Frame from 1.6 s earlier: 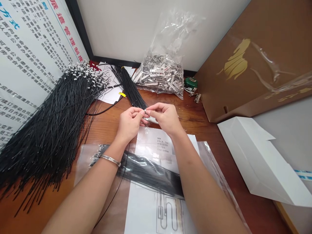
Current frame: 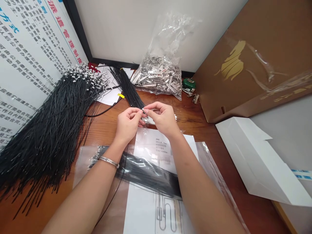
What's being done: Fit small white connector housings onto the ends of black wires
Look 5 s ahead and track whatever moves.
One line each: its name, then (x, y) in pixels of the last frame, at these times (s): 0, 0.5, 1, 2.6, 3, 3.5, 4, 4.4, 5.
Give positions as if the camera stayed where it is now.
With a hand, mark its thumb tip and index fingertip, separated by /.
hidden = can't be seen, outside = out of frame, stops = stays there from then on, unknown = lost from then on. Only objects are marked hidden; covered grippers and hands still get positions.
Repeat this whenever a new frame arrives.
thin black wire: (124, 169) (121, 174) (126, 149) hidden hidden hidden hidden hidden hidden
thin black wire: hidden hidden hidden hidden hidden hidden (136, 92) (127, 117) (117, 131)
small white connector housing: (143, 110) (147, 111) (149, 110) hidden hidden hidden hidden hidden hidden
left hand: (145, 110)/(143, 112) (148, 110)/(143, 112) (151, 112)/(147, 111) (129, 106)/(131, 107) (125, 106)/(126, 105) (85, 100)/(86, 98) (106, 95)/(113, 87) (146, 117)/(149, 121) (144, 110)/(147, 120)
right hand: (143, 110)/(144, 110) (146, 104)/(149, 108) (151, 101)/(149, 107) (119, 93)/(117, 92) (150, 109)/(148, 108) (153, 105)/(151, 106) (162, 95)/(160, 96) (159, 95)/(163, 93) (150, 100)/(152, 95)

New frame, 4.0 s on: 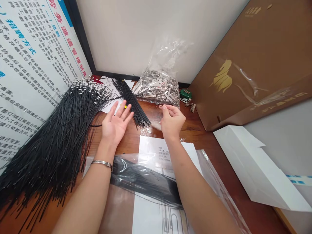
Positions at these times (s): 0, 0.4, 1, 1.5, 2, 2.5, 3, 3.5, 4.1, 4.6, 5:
thin black wire: (139, 104) (132, 128) (123, 141) (121, 148) (167, 173) (123, 173) (123, 174) (124, 178) (123, 179) (123, 180) (123, 182)
left hand: (112, 107)/(118, 100) (151, 128)/(153, 132) (149, 121)/(151, 131) (155, 121)/(153, 127) (155, 123)/(152, 131) (151, 121)/(149, 127) (149, 121)/(146, 124) (149, 118)/(146, 120) (145, 118)/(144, 119) (146, 119)/(145, 120) (148, 121)/(147, 122)
right hand: (163, 107)/(161, 107) (161, 107)/(164, 105) (153, 111)/(154, 107) (148, 110)/(148, 111) (153, 111)/(154, 112) (146, 114)/(148, 116) (146, 115)/(145, 116) (159, 110)/(156, 110) (163, 123)/(160, 123) (164, 124)/(161, 123) (163, 121)/(160, 122)

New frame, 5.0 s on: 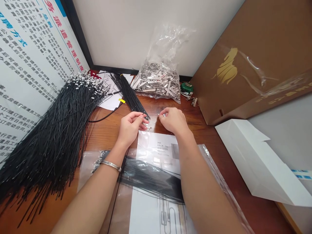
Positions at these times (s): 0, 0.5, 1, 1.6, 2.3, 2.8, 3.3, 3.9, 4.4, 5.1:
thin black wire: (120, 177) (120, 178) (119, 185) (119, 184) (121, 184) stops
small white connector housing: (158, 115) (146, 113) (143, 112) stops
right hand: (162, 116)/(160, 117) (148, 110)/(147, 109) (143, 111)/(145, 111) (141, 112)/(142, 112) (143, 112)/(143, 114) (145, 111)/(146, 111) (143, 111)/(143, 111) (144, 112)/(143, 111) stops

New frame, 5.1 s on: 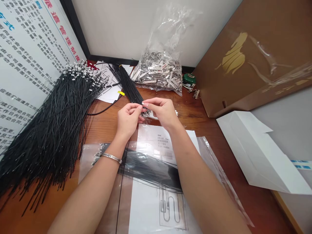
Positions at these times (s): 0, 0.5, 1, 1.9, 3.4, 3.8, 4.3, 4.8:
right hand: (144, 105)/(143, 103) (144, 105)/(143, 103) (144, 105)/(143, 104) (142, 106)/(142, 105) (145, 108)/(147, 107) stops

